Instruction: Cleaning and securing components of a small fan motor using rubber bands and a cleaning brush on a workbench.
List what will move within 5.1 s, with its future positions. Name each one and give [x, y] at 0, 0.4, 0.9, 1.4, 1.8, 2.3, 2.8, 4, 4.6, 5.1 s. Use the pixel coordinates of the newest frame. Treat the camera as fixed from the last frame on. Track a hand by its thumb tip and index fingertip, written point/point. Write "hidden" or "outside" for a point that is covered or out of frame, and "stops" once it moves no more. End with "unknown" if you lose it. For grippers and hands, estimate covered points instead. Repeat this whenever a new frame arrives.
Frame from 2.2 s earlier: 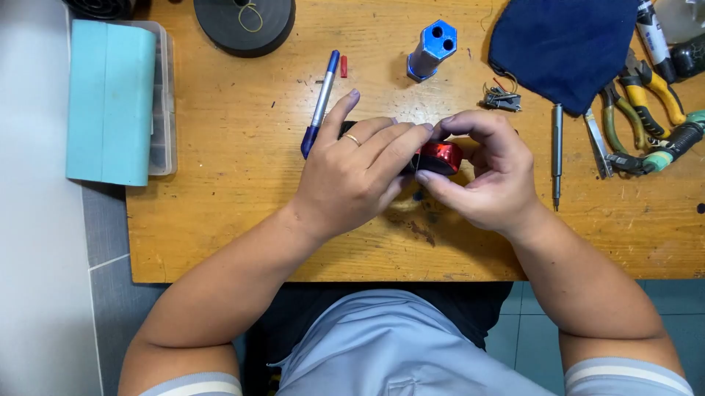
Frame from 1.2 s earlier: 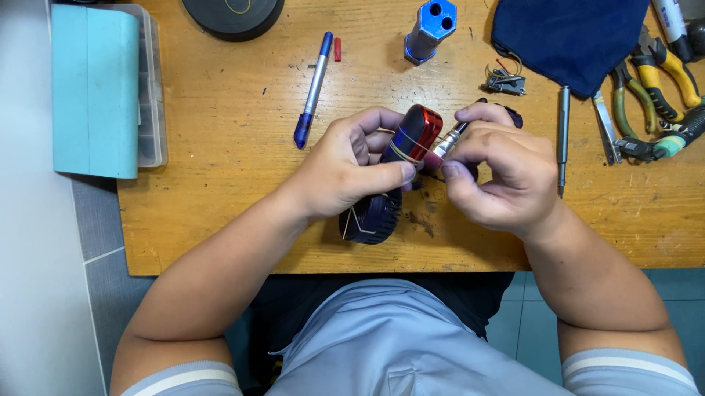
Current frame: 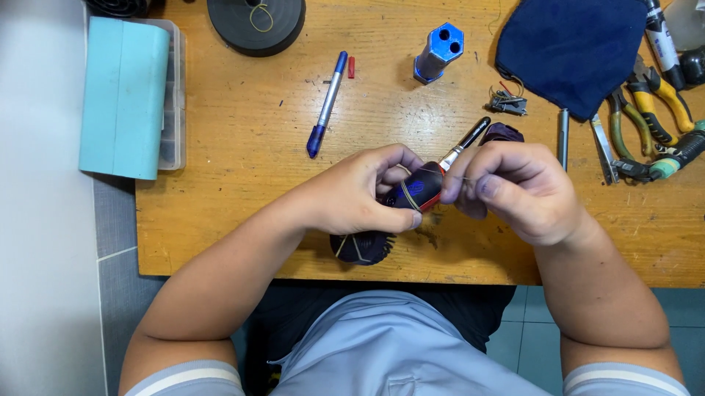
black and red handheld fan: [397, 206] [387, 175] [393, 171] [404, 210] [400, 227] [391, 189] [394, 174] [385, 188] [381, 188] [371, 182]
thin rubber band: [446, 176] [434, 150] [436, 138] [436, 194] [427, 219] [420, 171] [427, 150] [430, 185] [420, 200] [451, 198]
left hand: [418, 221]/[425, 179] [408, 162]/[404, 138] [409, 163]/[408, 133] [420, 233]/[437, 183] [404, 252]/[427, 210] [411, 202]/[420, 153] [416, 179]/[412, 123] [403, 153]/[407, 135] [402, 147]/[404, 149] [386, 141]/[394, 142]
right hand: [481, 182]/[474, 198] [498, 184]/[488, 197] [517, 148]/[510, 166] [474, 155]/[476, 176] [441, 179]/[446, 198] [430, 193]/[428, 187] [457, 159]/[457, 164] [451, 209]/[467, 208] [432, 276]/[421, 241] [568, 296]/[462, 243]

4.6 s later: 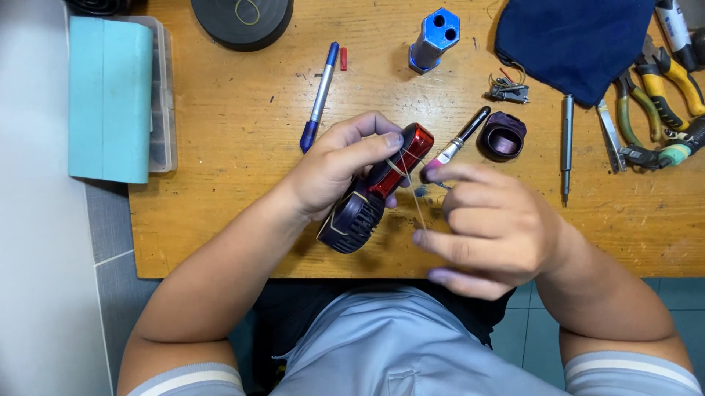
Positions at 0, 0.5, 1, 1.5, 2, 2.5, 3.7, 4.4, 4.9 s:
black and red handheld fan: [377, 186] [366, 181] [384, 191] [408, 186] [390, 190] [399, 145] [396, 199] [398, 160] [402, 178]
thin rubber band: [416, 198] [448, 196] [450, 188] [418, 184] [416, 192] [406, 148] [460, 202] [458, 161] [425, 185]
left hand: [398, 142]/[400, 144] [379, 138]/[388, 137] [404, 218]/[389, 165] [423, 202]/[403, 173] [408, 204]/[421, 164] [402, 160]/[405, 118] [402, 205]/[413, 165] [411, 169]/[424, 167] [428, 193]/[417, 144]
right hand: [430, 276]/[418, 241] [570, 301]/[460, 242] [640, 153]/[445, 115] [423, 196]/[419, 163] [427, 203]/[407, 184] [425, 226]/[408, 178] [502, 166]/[505, 202] [485, 187]/[443, 141] [426, 199]/[428, 168]

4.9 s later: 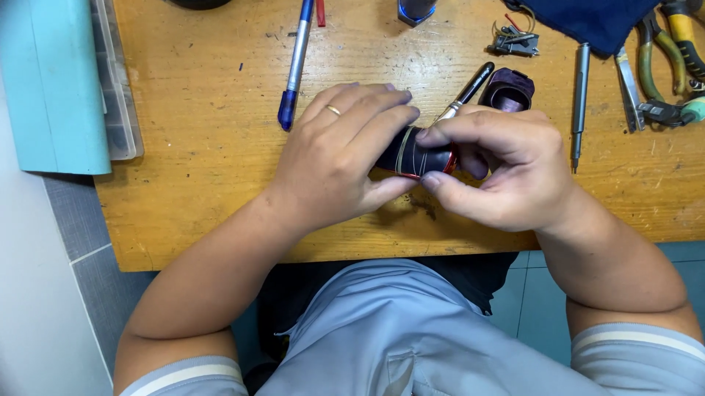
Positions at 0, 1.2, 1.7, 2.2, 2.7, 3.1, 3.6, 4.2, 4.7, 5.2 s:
black and red handheld fan: [397, 152] [391, 161] [392, 147] [386, 130] [395, 141] [410, 188] [406, 125] [380, 175] [385, 171] [403, 168]
thin rubber band: [423, 160] [426, 163] [426, 135] [419, 118] [427, 136] [431, 185] [418, 128] [399, 176] [411, 170] [416, 166]
left hand: [426, 168]/[412, 113] [423, 179]/[424, 140] [412, 168]/[420, 116] [421, 151]/[407, 89] [410, 147]/[410, 90] [428, 209]/[428, 156] [412, 140]/[409, 118] [403, 205]/[425, 148] [419, 202]/[432, 132] [429, 188]/[429, 124]
right hand: [424, 174]/[425, 139] [429, 171]/[423, 146] [449, 163]/[418, 160] [450, 181]/[438, 151] [454, 182]/[473, 173] [552, 141]/[493, 102] [465, 182]/[534, 29] [420, 203]/[454, 170] [434, 194]/[514, 116] [445, 191]/[478, 207]

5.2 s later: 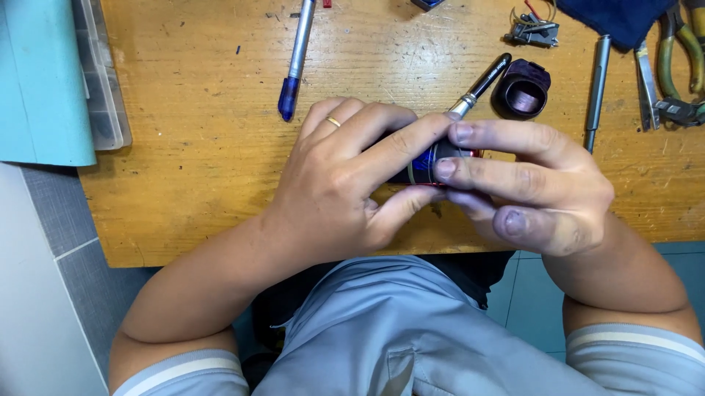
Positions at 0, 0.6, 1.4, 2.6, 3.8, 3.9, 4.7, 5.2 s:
black and red handheld fan: [416, 167] [411, 147] [375, 116] [402, 161] [399, 168] [401, 169] [413, 151] [417, 143]
thin rubber band: [431, 165] [452, 136] [402, 103] [427, 129] [423, 133] [424, 132] [416, 114] [423, 103]
left hand: [442, 188]/[446, 120] [432, 168]/[431, 104] [416, 136]/[388, 67] [411, 116]/[422, 92] [406, 122]/[423, 53] [409, 118]/[423, 54] [414, 121]/[418, 47] [415, 142]/[402, 42]
right hand: [460, 193]/[505, 215] [450, 168]/[490, 194] [444, 179]/[414, 156] [448, 128]/[457, 94] [435, 147]/[445, 130] [434, 147]/[448, 120] [425, 141]/[446, 120] [441, 128]/[456, 110]

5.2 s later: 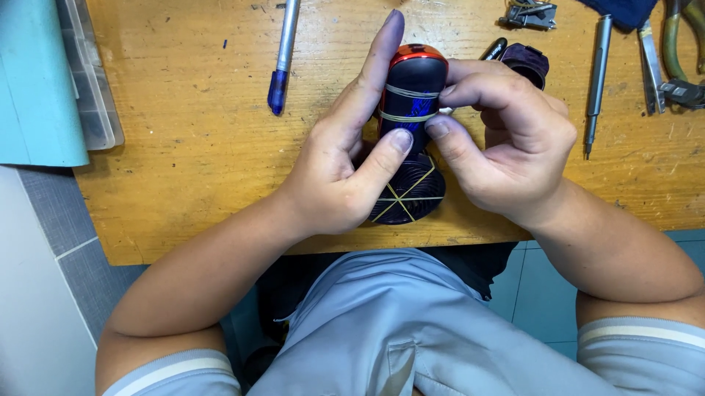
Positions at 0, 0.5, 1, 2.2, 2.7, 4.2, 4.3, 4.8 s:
thin rubber band: [412, 92] [426, 86] [426, 96] [422, 107] [411, 104] [424, 97] stops
left hand: [406, 133]/[388, 28] [417, 139]/[388, 79] [415, 142]/[389, 97] [415, 138]/[402, 110] [424, 138]/[387, 81] [421, 153]/[405, 95] [422, 152]/[405, 96] [422, 152]/[412, 100]
right hand: [433, 118]/[447, 98] [439, 126]/[477, 83] [443, 128]/[477, 89] [434, 120]/[445, 108] [448, 117]/[471, 59] [422, 114]/[443, 101] [422, 118]/[438, 118] [422, 112]/[440, 103]

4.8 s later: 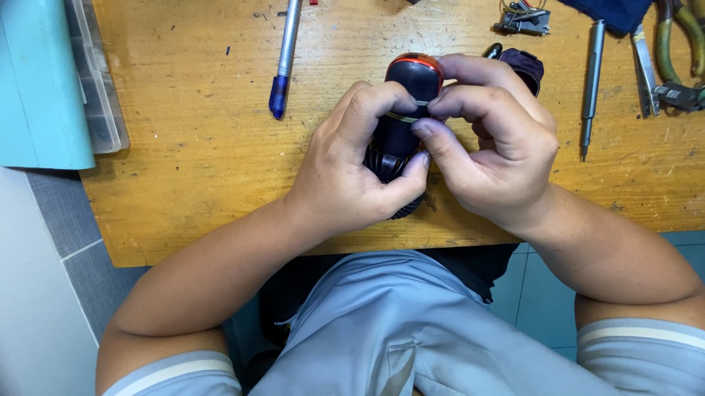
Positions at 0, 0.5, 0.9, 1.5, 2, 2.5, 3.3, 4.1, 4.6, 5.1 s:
black and red handheld fan: [401, 134] [395, 156] [394, 157] [371, 147] [370, 135] [366, 134] [366, 139] [363, 142] [373, 142] [391, 132]
thin rubber band: [422, 103] [409, 109] [401, 111] [372, 84] [371, 68] [367, 70] [367, 75] [366, 75] [377, 81] [395, 78]
left hand: [420, 155]/[409, 104] [401, 153]/[415, 52] [410, 152]/[419, 43] [345, 132]/[438, 51] [348, 116]/[430, 36] [345, 120]/[430, 41] [345, 124]/[428, 49] [323, 74]/[431, 50] [338, 63]/[434, 53] [370, 89]/[413, 41]
right hand: [420, 115]/[436, 107] [430, 128]/[454, 92] [427, 129]/[430, 117] [458, 230]/[461, 200] [461, 229]/[464, 198] [464, 234]/[466, 208] [457, 235]/[457, 209] [450, 232]/[448, 208] [445, 231]/[442, 207] [445, 230]/[441, 207]

